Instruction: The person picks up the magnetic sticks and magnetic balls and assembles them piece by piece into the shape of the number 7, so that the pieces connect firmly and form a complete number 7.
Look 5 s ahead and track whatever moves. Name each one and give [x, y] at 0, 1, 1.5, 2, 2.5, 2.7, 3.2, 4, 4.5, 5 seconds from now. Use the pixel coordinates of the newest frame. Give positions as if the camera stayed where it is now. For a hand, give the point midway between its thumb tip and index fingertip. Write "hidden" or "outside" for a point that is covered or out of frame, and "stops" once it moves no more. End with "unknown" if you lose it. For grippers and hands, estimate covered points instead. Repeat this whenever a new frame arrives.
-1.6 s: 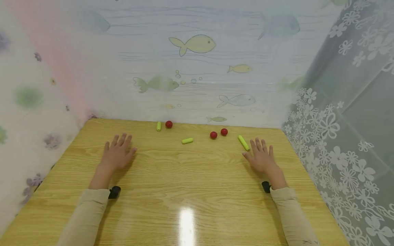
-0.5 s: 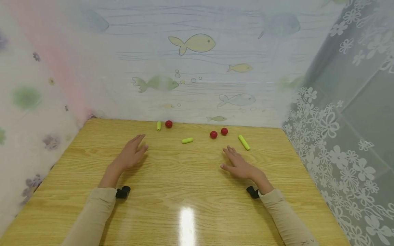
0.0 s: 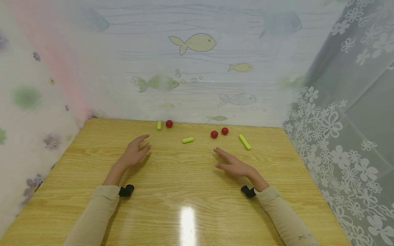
left hand: [148, 140] [149, 136] [150, 134] [157, 132] [163, 128] [166, 126] [168, 122] [172, 122] stops
right hand: [213, 156] [204, 152] [201, 150] [198, 146] [194, 142] [192, 141] [190, 140] [187, 143] stops

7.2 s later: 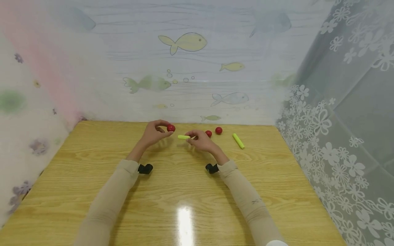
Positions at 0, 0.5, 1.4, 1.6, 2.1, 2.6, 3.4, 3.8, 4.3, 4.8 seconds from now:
red magnetic ball: [171, 128] [173, 132] [174, 139] [174, 141] stops
left hand: [170, 129] [172, 132] [173, 141] [174, 142] stops
right hand: [184, 139] [184, 137] [186, 140] [187, 141] [187, 142] [189, 142] [193, 142] [199, 137] [206, 131] [207, 129]

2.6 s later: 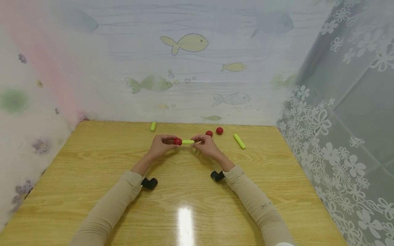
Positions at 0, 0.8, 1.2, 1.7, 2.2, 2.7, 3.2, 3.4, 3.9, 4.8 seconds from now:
red magnetic ball: [209, 133] [209, 133] [209, 134] [209, 134] [208, 135] [207, 134] [207, 135] [207, 135] [207, 136] [204, 143]
right hand: [190, 142] [194, 142] [200, 137] [207, 132] [208, 130] [206, 131] [205, 134] [205, 135] [204, 136] [201, 143]

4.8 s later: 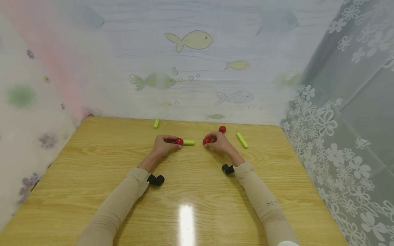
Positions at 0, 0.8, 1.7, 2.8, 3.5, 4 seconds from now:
red magnetic ball: [207, 141] [200, 147] stops
right hand: [204, 142] [197, 148] [198, 144] stops

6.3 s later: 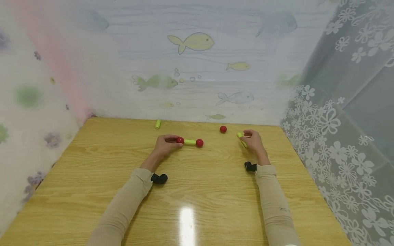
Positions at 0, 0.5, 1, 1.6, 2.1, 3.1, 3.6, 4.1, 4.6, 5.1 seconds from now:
long yellow-green magnetic stick: [243, 139] [243, 140] [243, 141] [242, 141] [240, 142] [222, 153] [211, 155] [206, 156] [202, 156] [204, 164]
right hand: [240, 134] [240, 139] [240, 141] [240, 141] [239, 143] [219, 154] [209, 157] [204, 156] [200, 155] [202, 162]

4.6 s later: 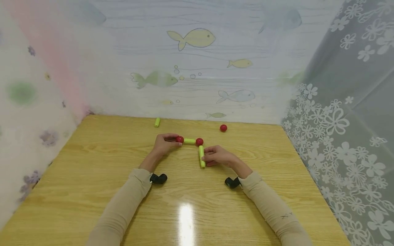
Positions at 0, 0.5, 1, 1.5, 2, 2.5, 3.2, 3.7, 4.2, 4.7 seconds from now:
red magnetic ball: [180, 139] [181, 147] [182, 146] [183, 153] stops
short yellow-green magnetic stick: [190, 141] [192, 147] [192, 147] [194, 153] stops
red magnetic ball: [199, 141] [201, 148] [202, 147] [205, 153] stops
long yellow-green magnetic stick: [202, 156] [203, 164] stops
left hand: [179, 140] [180, 147] [180, 147] [182, 153] [182, 154] [181, 151] stops
right hand: [200, 155] [202, 162] [202, 161] [205, 166] [205, 166] [203, 163] stops

